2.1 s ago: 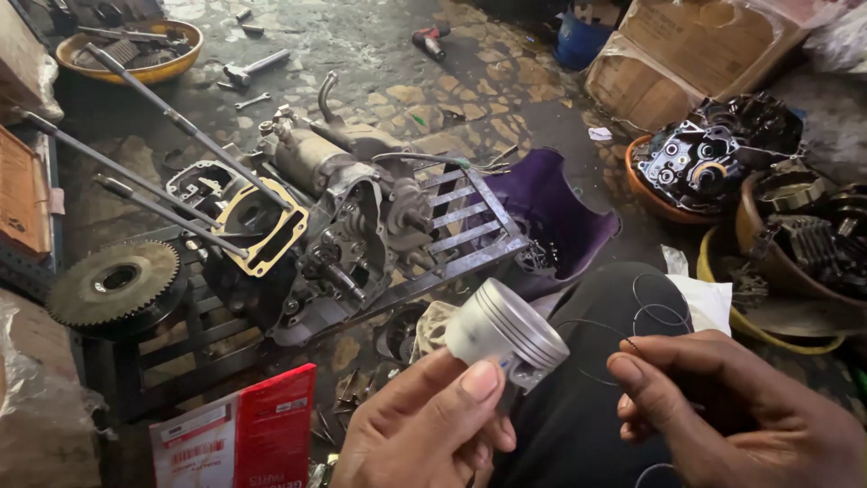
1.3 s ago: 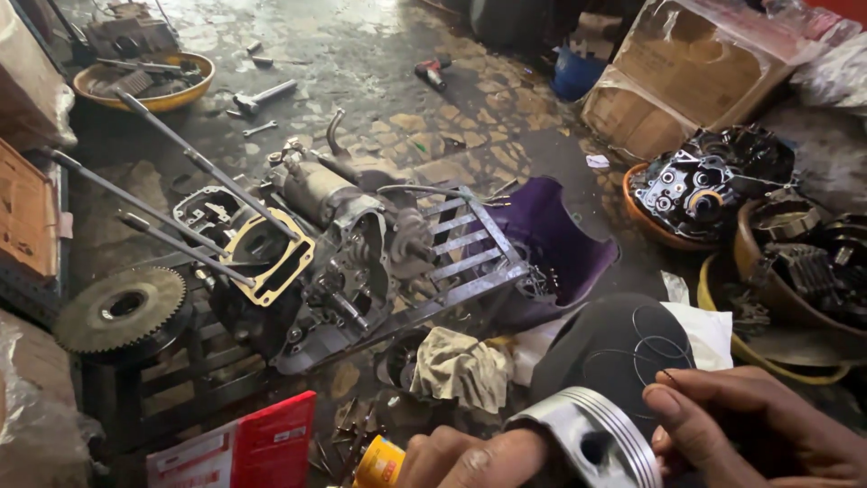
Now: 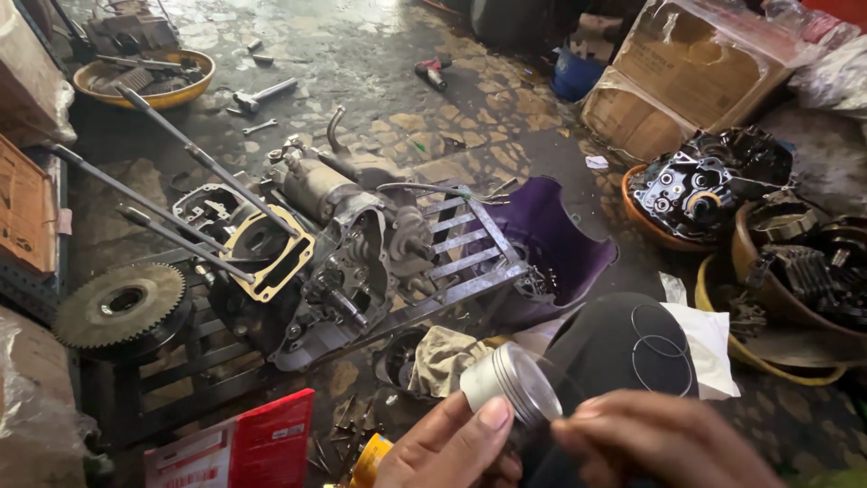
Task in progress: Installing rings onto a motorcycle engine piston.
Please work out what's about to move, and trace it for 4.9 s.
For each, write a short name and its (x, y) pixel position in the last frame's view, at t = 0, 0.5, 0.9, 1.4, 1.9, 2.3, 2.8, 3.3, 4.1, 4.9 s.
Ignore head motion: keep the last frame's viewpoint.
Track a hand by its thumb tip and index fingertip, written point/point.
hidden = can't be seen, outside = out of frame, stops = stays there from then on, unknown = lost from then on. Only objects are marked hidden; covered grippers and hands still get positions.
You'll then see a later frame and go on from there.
silver engine piston: (512, 388) (502, 394) (514, 411) (528, 426) (540, 442) (543, 448) (547, 453) (544, 452) (503, 345) (502, 359)
thin metal piston ring: (549, 390) (542, 382) (539, 410) (547, 426) (557, 448) (560, 454) (566, 463) (567, 465) (529, 347) (536, 361)
left hand: (497, 412)/(505, 393) (527, 439)/(503, 388) (535, 473)/(527, 406) outside/(543, 431) (506, 443)/(527, 431) (512, 449)/(533, 439) (517, 460)/(532, 447) outside/(540, 463) (501, 375)/(515, 344) (492, 387)/(512, 352)
right hand: (570, 447)/(589, 421) (568, 486)/(551, 441) (585, 429)/(548, 383) (584, 430)/(565, 414) (586, 434)/(576, 428) (596, 447)/(573, 440) (595, 456)/(572, 449) (613, 471)/(581, 464) (563, 426)/(555, 401) (591, 435)/(580, 400)

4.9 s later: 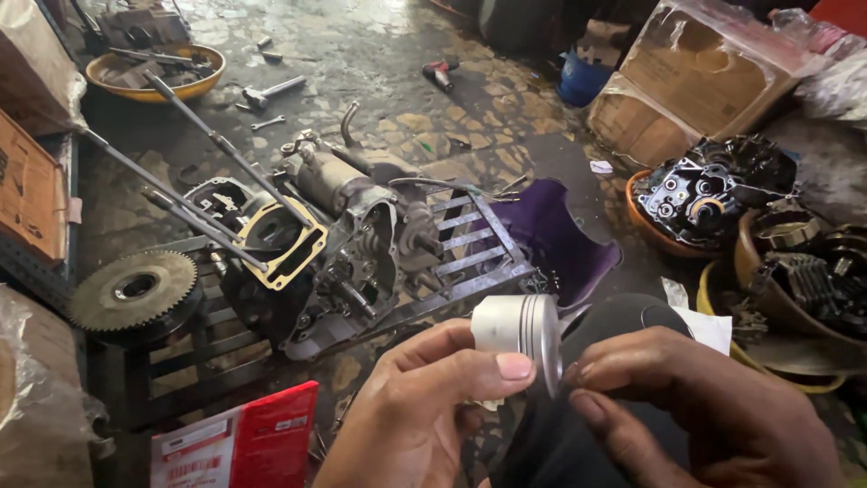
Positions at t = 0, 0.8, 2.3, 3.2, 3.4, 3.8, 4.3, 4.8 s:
silver engine piston: (518, 342) (525, 328) (518, 326) (524, 337) (545, 357) (560, 374) (569, 371) (557, 400)
thin metal piston ring: (549, 347) (550, 326) (538, 323) (544, 335) (564, 357) (583, 382) (591, 382) (582, 401)
left hand: (508, 367)/(526, 336) (538, 380)/(541, 323) (529, 364)/(530, 320) (526, 371)/(526, 327) (534, 394)/(538, 347) (554, 414)/(559, 362) (550, 421)/(535, 357) (531, 451)/(551, 347)
right hand: (602, 419)/(592, 384) (592, 381)/(596, 360) (590, 428)/(574, 376) (568, 413)/(597, 359) (555, 434)/(581, 298) (588, 415)/(565, 326) (578, 438)/(573, 323) (586, 438)/(565, 340)

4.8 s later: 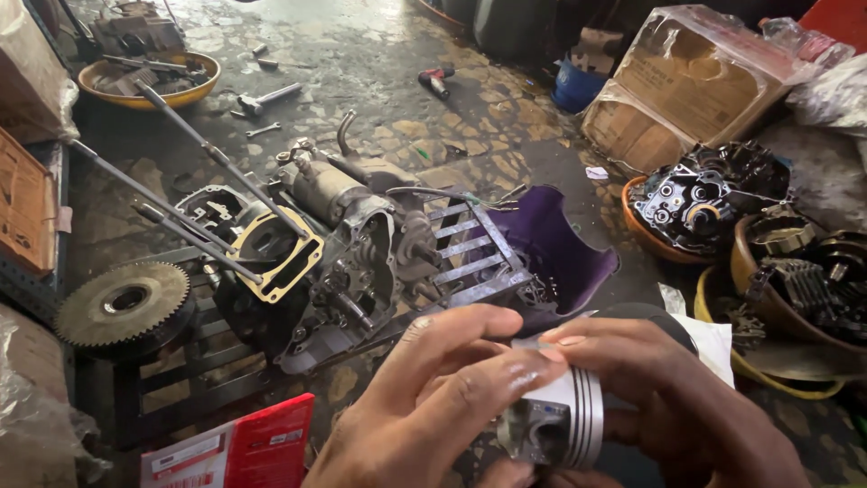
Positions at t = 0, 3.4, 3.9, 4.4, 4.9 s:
silver engine piston: (553, 415) (509, 377) (516, 391) (516, 414) (534, 442)
left hand: (526, 468)/(546, 362) (525, 440)/(523, 324) (524, 445)/(524, 330) (528, 468)/(525, 354) (528, 465)/(540, 377)

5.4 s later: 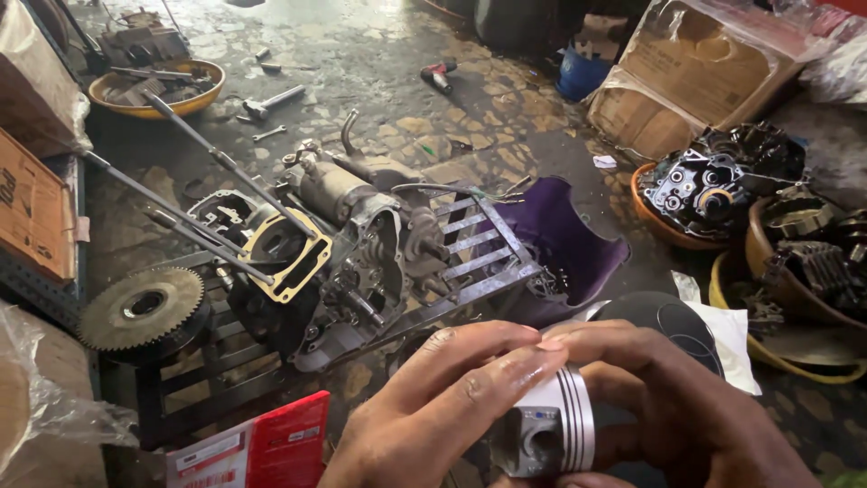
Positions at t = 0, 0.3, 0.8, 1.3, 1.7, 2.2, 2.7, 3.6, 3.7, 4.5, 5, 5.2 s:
silver engine piston: (546, 426) (545, 421) (549, 421) (561, 428) (563, 434) (563, 426) (564, 426) (566, 422) (566, 423) (452, 383) (443, 373) (443, 377)
left hand: (529, 431)/(551, 354) (524, 421)/(551, 348) (530, 429)/(550, 350) (536, 440)/(540, 365) (542, 445)/(570, 382) (558, 478)/(584, 415) (544, 464)/(574, 407) (560, 463)/(574, 412) (564, 464)/(582, 415) (424, 406)/(453, 339) (400, 371)/(434, 330) (403, 375)/(438, 335)
right hand: (571, 465)/(551, 345) (572, 459)/(547, 347) (574, 465)/(552, 346) (607, 448)/(567, 349) (595, 469)/(568, 352) (593, 476)/(567, 350) (590, 474)/(562, 348) (589, 479)/(559, 353) (589, 480)/(562, 352) (726, 401)/(724, 397) outside (725, 486)/(736, 485)

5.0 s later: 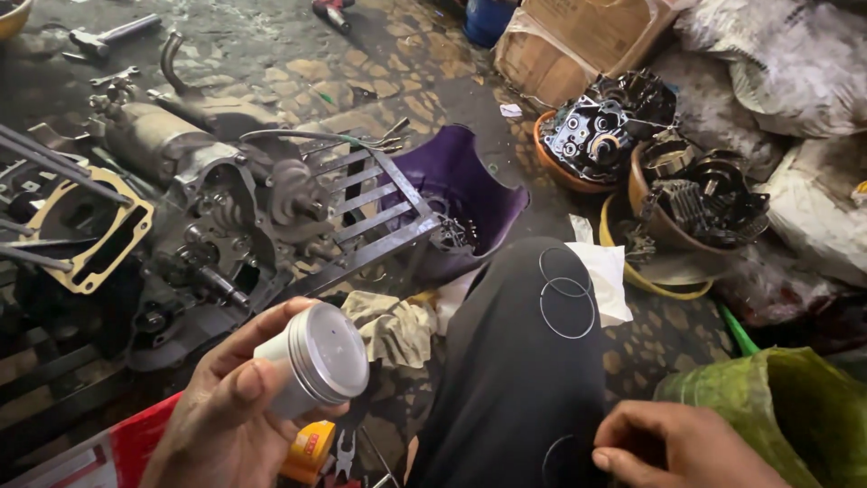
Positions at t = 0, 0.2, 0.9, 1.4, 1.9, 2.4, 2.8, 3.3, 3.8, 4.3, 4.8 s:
silver engine piston: (313, 358) (314, 363) (318, 370) (318, 373) (320, 378) (332, 443) (374, 485) outside outside outside outside
thin metal piston ring: (565, 271) (565, 271) (565, 271) (565, 271) (554, 275) (576, 306) hidden hidden hidden outside outside
left hand: (246, 367)/(310, 309) (251, 371)/(314, 314) (249, 381)/(325, 319) (246, 384)/(324, 321) (251, 389)/(330, 323) (260, 459)/(354, 380) outside/(389, 448) outside/(393, 468) outside/(386, 469) outside/(354, 463) outside/(350, 466)
right hand: (597, 465)/(604, 455) (602, 424)/(611, 421) (551, 311)/(533, 290) (588, 260)/(588, 249) (574, 266)/(578, 270) (619, 302)/(621, 283) (479, 472)/(484, 467) outside/(438, 484) outside (403, 475)/(388, 468) (393, 481)/(388, 467)

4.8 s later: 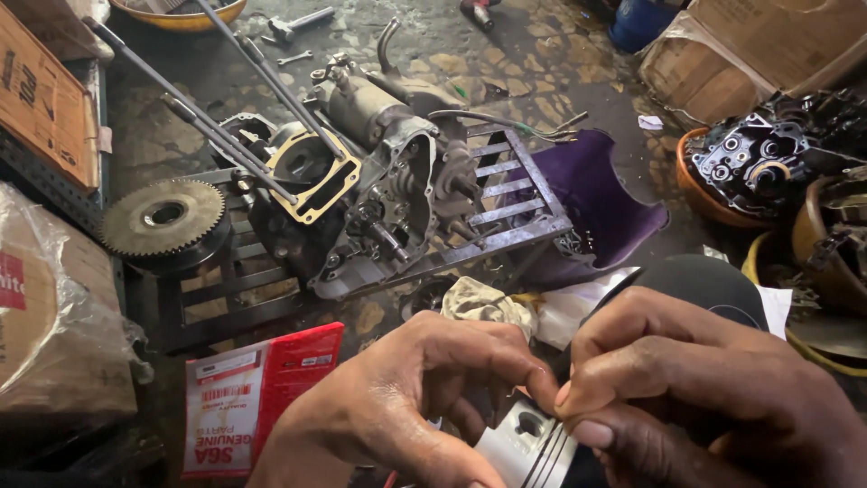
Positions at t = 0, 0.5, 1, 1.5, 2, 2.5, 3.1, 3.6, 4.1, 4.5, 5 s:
silver engine piston: (528, 447) (526, 445) (530, 449) (546, 430) (552, 413) (545, 338) (535, 342) (535, 329) (546, 328) (538, 324) (541, 321)
thin metal piston ring: (557, 453) (555, 452) (558, 455) (564, 442) (561, 430) (568, 343) (556, 354) (556, 338) (570, 327) (561, 322) (564, 318)
left hand: outside/(553, 406) outside/(556, 408) outside/(557, 416) (524, 480)/(563, 373) (536, 427)/(566, 363) (534, 371)/(540, 291) (519, 372)/(529, 289) (525, 354)/(528, 282) (550, 395)/(534, 280) (547, 389)/(525, 274) (558, 388)/(523, 278)
right hand: (591, 431)/(579, 418) (590, 429)/(579, 421) (586, 430)/(576, 431) (603, 434)/(580, 424) (578, 418)/(557, 417) (570, 424)/(574, 387) (590, 391)/(600, 382) (567, 422)/(569, 385) (614, 393)/(597, 366) (608, 396)/(597, 367) (603, 408)/(606, 365)

